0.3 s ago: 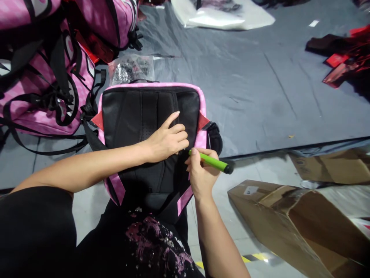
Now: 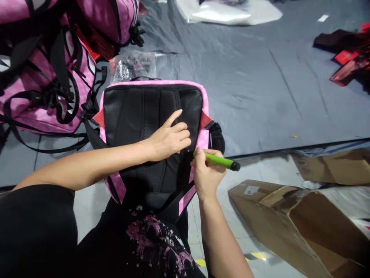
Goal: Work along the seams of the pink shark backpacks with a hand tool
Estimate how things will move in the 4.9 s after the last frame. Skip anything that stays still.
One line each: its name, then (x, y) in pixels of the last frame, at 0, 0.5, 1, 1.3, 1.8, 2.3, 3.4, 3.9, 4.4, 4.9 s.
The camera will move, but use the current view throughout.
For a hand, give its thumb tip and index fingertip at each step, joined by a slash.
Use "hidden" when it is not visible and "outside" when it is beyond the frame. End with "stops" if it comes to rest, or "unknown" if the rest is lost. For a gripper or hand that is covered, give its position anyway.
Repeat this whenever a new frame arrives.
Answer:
pink shark backpack with black back panel: (153, 145) (154, 145) (158, 155) (154, 167) (170, 250) (167, 210) (170, 186) (163, 180) (161, 173) (162, 174)
green pen-shaped hand tool: (217, 161) (218, 161) (210, 161) (207, 181) (220, 251) (187, 193) (200, 178) (194, 168) (188, 165) (183, 170)
left hand: (185, 145)/(182, 144) (185, 145)/(182, 142) (186, 145)/(184, 142) (178, 147)/(180, 139) (178, 210)/(166, 190) (168, 152)/(183, 127) (173, 148)/(197, 127) (172, 147)/(193, 122) (170, 142)/(192, 123) (174, 145)/(195, 121)
right hand: (197, 147)/(199, 153) (197, 147)/(198, 152) (195, 148)/(196, 154) (195, 169)/(201, 155) (202, 216)/(199, 220) (177, 173)/(175, 165) (188, 173)/(185, 162) (181, 168)/(176, 161) (174, 165)/(172, 159) (174, 165)/(172, 159)

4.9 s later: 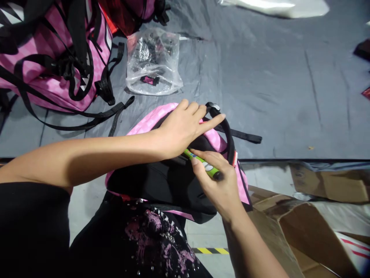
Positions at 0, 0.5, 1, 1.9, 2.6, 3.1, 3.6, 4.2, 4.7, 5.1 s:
pink shark backpack with black back panel: (176, 166) (172, 161) (171, 160) (174, 161) (176, 165) (179, 171) (185, 176) (183, 175) (177, 172) (174, 172)
green pen-shaped hand tool: (203, 164) (200, 162) (199, 161) (202, 162) (203, 161) (205, 162) (187, 169) (171, 156) (172, 154) (176, 155)
left hand: (194, 137)/(224, 114) (194, 137)/(219, 109) (197, 137)/(219, 109) (191, 132)/(214, 108) (187, 130)/(213, 109) (180, 147)/(216, 111) (154, 138)/(192, 114) (147, 134)/(181, 103) (149, 133)/(179, 105) (148, 134)/(178, 105)
right hand: (194, 159)/(191, 152) (190, 157)/(189, 150) (190, 155)/(188, 150) (192, 155)/(190, 150) (194, 155)/(191, 151) (193, 157)/(190, 153) (180, 165)/(175, 161) (163, 153)/(160, 147) (164, 152)/(164, 146) (164, 153)/(160, 144)

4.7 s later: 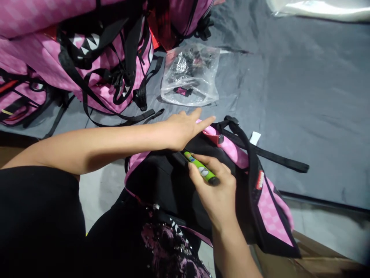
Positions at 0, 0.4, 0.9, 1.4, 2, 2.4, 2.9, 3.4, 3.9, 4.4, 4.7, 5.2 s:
pink shark backpack with black back panel: (202, 188) (200, 189) (200, 189) (198, 187) (197, 188) (198, 193) (191, 180) (184, 173) (189, 177) (195, 190) (190, 189) (187, 188)
green pen-shaped hand tool: (200, 168) (206, 170) (203, 169) (203, 168) (202, 165) (198, 161) (197, 98) (200, 92) (202, 85) (250, 131) (235, 151) (189, 158)
small black and pink tag: hidden hidden hidden hidden hidden hidden hidden hidden (190, 87) (209, 122) (205, 141) hidden
left hand: (177, 142)/(214, 118) (176, 143)/(213, 118) (178, 141)/(212, 118) (178, 140)/(213, 118) (179, 138)/(212, 117) (181, 139)/(211, 117) (177, 145)/(209, 119) (171, 146)/(206, 113) (174, 139)/(205, 115) (195, 124)/(198, 124) (172, 148)/(163, 111) (164, 154)/(161, 135)
right hand: (192, 164)/(192, 158) (192, 165)/(189, 155) (192, 166)/(184, 156) (192, 165)/(187, 155) (192, 164)/(188, 154) (189, 162)/(185, 153) (199, 98)/(194, 97) (189, 92)/(189, 94) (203, 85)/(199, 87) (223, 126)/(218, 129) (233, 150)/(216, 139) (203, 158)/(192, 160)

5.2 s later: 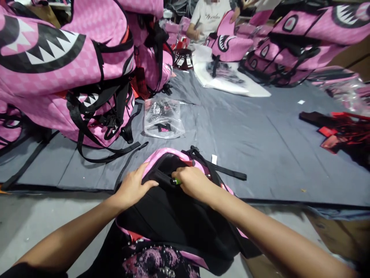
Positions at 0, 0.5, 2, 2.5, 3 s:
pink shark backpack with black back panel: (176, 212) (171, 207) hidden (6, 15) (28, 22)
green pen-shaped hand tool: (175, 181) (164, 170) hidden (178, 104) (169, 130)
right hand: (186, 181)/(177, 183) (164, 172)/(161, 174) unknown

